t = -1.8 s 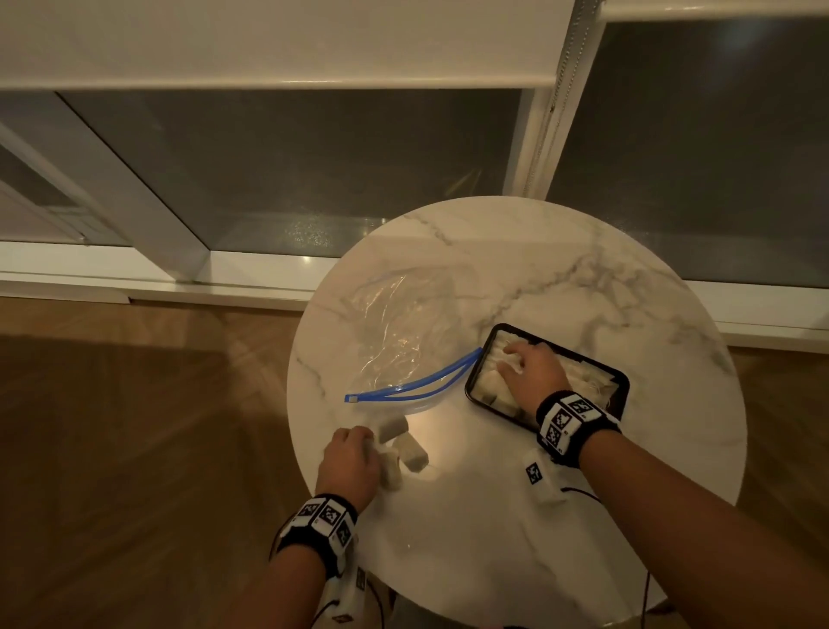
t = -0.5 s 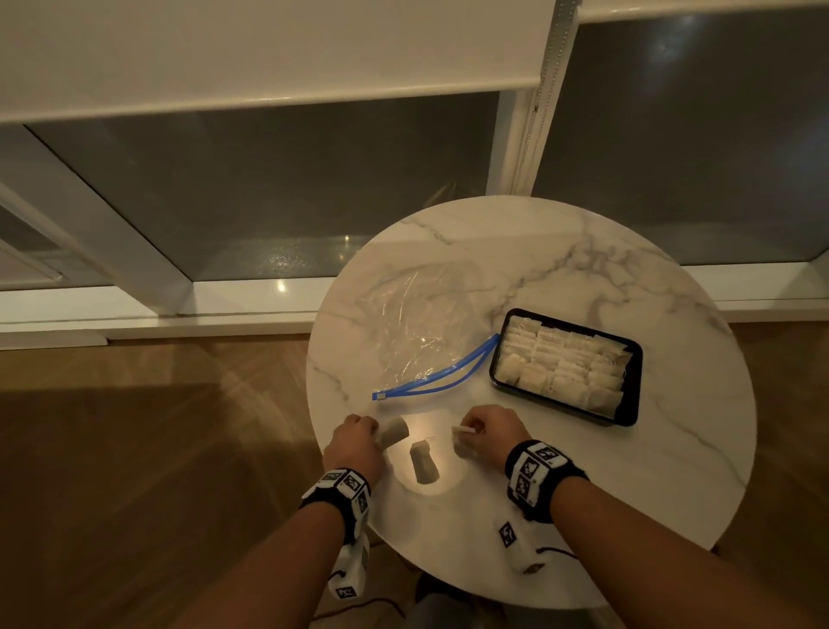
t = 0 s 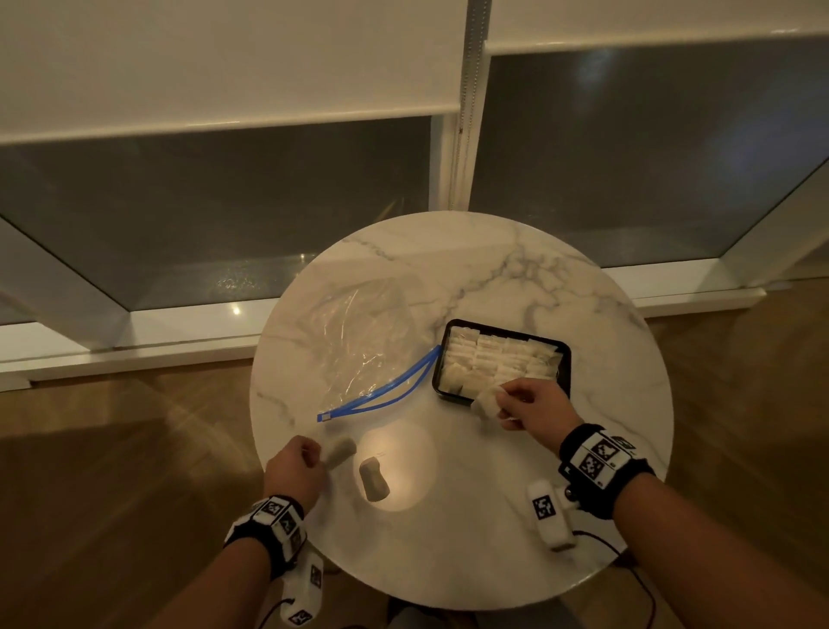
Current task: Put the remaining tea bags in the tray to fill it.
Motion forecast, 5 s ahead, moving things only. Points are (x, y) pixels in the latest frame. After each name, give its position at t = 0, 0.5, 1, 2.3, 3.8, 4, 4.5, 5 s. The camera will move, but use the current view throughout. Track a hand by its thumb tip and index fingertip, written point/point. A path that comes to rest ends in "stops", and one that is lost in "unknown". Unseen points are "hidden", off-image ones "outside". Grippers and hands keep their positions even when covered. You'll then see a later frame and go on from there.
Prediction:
white tea bag: (486, 405) (513, 387) (513, 367) hidden (524, 396) (523, 397) (519, 394) hidden
left hand: (317, 459)/(319, 452) (337, 466)/(328, 453) (342, 457)/(340, 456) (490, 381)/(498, 379) (524, 416)/(517, 424) (527, 421)/(514, 426) (520, 428)/(509, 425) (470, 419)/(468, 411)
right hand: (499, 396)/(494, 395) (523, 375)/(498, 378) (511, 388)/(498, 367) (538, 370)/(530, 374) (529, 383)/(522, 381) (529, 385)/(518, 383) (521, 385)/(515, 382) (518, 377)/(514, 372)

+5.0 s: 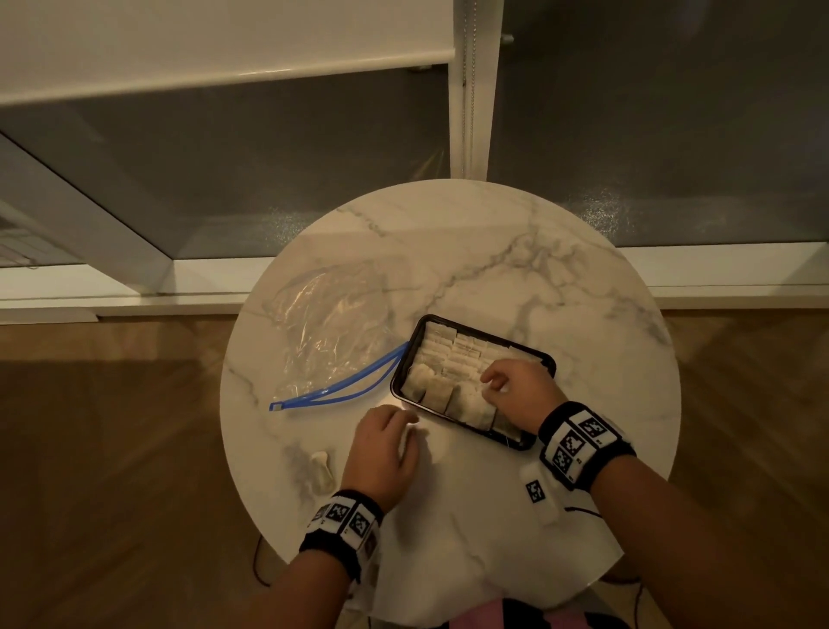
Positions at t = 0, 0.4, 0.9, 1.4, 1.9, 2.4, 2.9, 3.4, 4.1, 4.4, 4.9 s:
white tea bag: (323, 471) (319, 473) (314, 476) (304, 448) (349, 454) (424, 421) (480, 410) (524, 415) (506, 420) (507, 421) (523, 413)
left hand: (416, 434)/(417, 424) (333, 477)/(347, 445) (321, 484)/(316, 474) (298, 468)/(311, 452) (314, 462)/(323, 458) (400, 423)/(402, 424) (481, 421)/(486, 401) (461, 413)/(453, 379) (499, 456)/(496, 432) (500, 455)/(498, 438) (517, 456)/(510, 443)
right hand: (485, 391)/(482, 384) (478, 399)/(473, 396) (418, 427)/(415, 424) (311, 450)/(313, 449) (363, 456)/(367, 450) (441, 427)/(443, 425) (486, 428)/(485, 426) (528, 399)/(529, 402) (510, 414)/(510, 415) (520, 412)/(518, 428) (535, 398)/(554, 364)

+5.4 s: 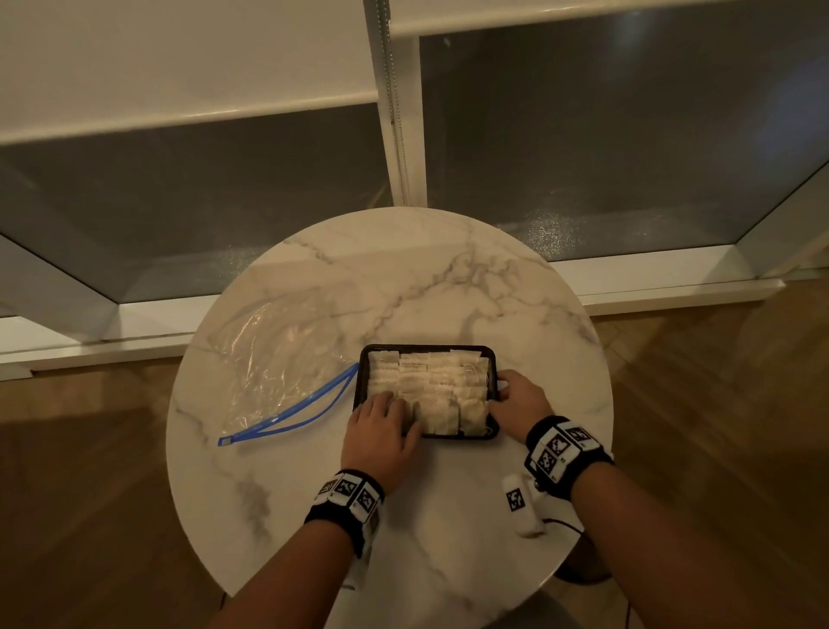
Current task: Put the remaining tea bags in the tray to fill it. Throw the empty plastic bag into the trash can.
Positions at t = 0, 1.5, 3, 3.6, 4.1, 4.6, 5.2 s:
clear plastic bag with blue zipper: (278, 363) (278, 363) (278, 363) (278, 363) (278, 363) (278, 363) (250, 382)
left hand: (420, 421)/(406, 406) (442, 405)/(429, 365) (338, 420)/(341, 414) (381, 431)/(386, 406) (404, 429)/(398, 406) (260, 431)/(217, 399) (118, 415)/(140, 427)
right hand: (489, 401)/(491, 378) (446, 408)/(442, 369) (511, 404)/(507, 409) (399, 419)/(408, 410) (407, 426)/(412, 415) (365, 429)/(360, 408) (299, 420)/(363, 380)

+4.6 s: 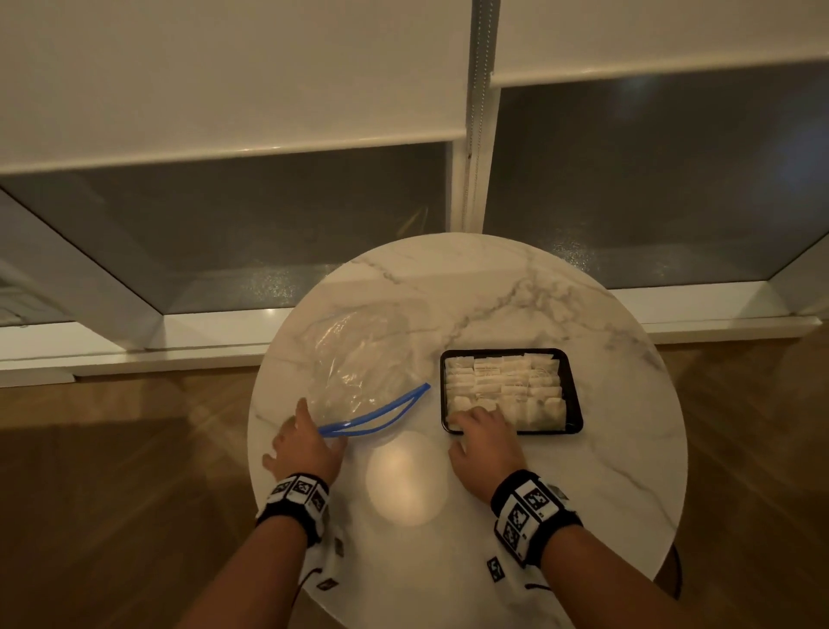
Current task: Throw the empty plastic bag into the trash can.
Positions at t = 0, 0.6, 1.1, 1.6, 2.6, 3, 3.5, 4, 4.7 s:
clear plastic bag with blue zipper: (365, 367) (366, 388) (394, 405) (457, 450) (588, 485) (561, 466) (448, 461) (502, 498) (688, 522)
left hand: (345, 439)/(303, 406) (269, 410)/(288, 422) (283, 426)/(310, 463) (405, 434)/(393, 428) (507, 455)/(509, 453) (422, 444)/(419, 448) (346, 453)/(355, 456) (437, 567)/(392, 443) (651, 550)/(586, 459)
right hand: (457, 440)/(447, 420) (424, 424)/(463, 392) (477, 430)/(449, 420) (522, 436)/(526, 404) (709, 501)/(701, 490) (746, 457)/(747, 428) (556, 550)/(553, 502) (595, 531)/(588, 523) (806, 572)/outside

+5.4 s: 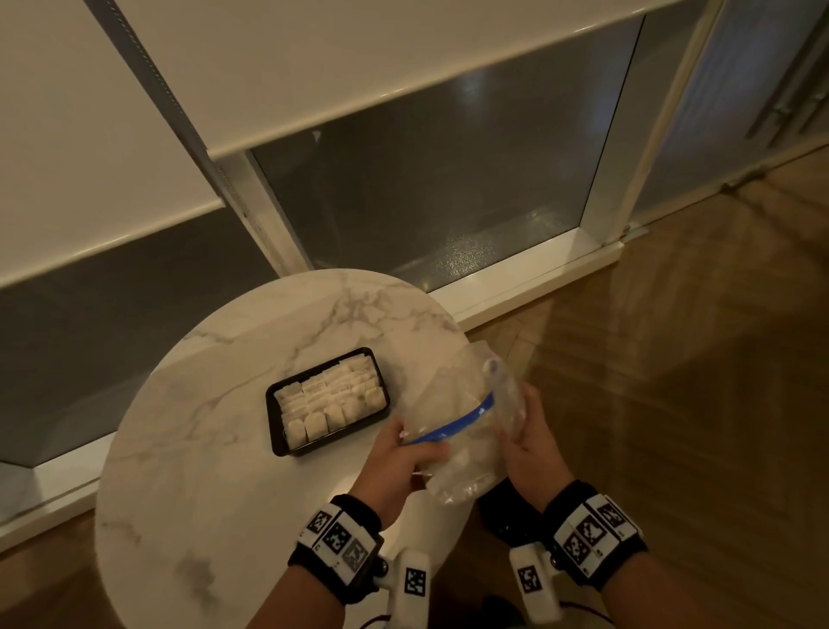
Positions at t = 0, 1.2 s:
clear plastic bag with blue zipper: (462, 421) (528, 491)
left hand: (448, 455)/(436, 428) (490, 508)/(489, 508)
right hand: (484, 423)/(492, 382) (541, 522)/(534, 502)

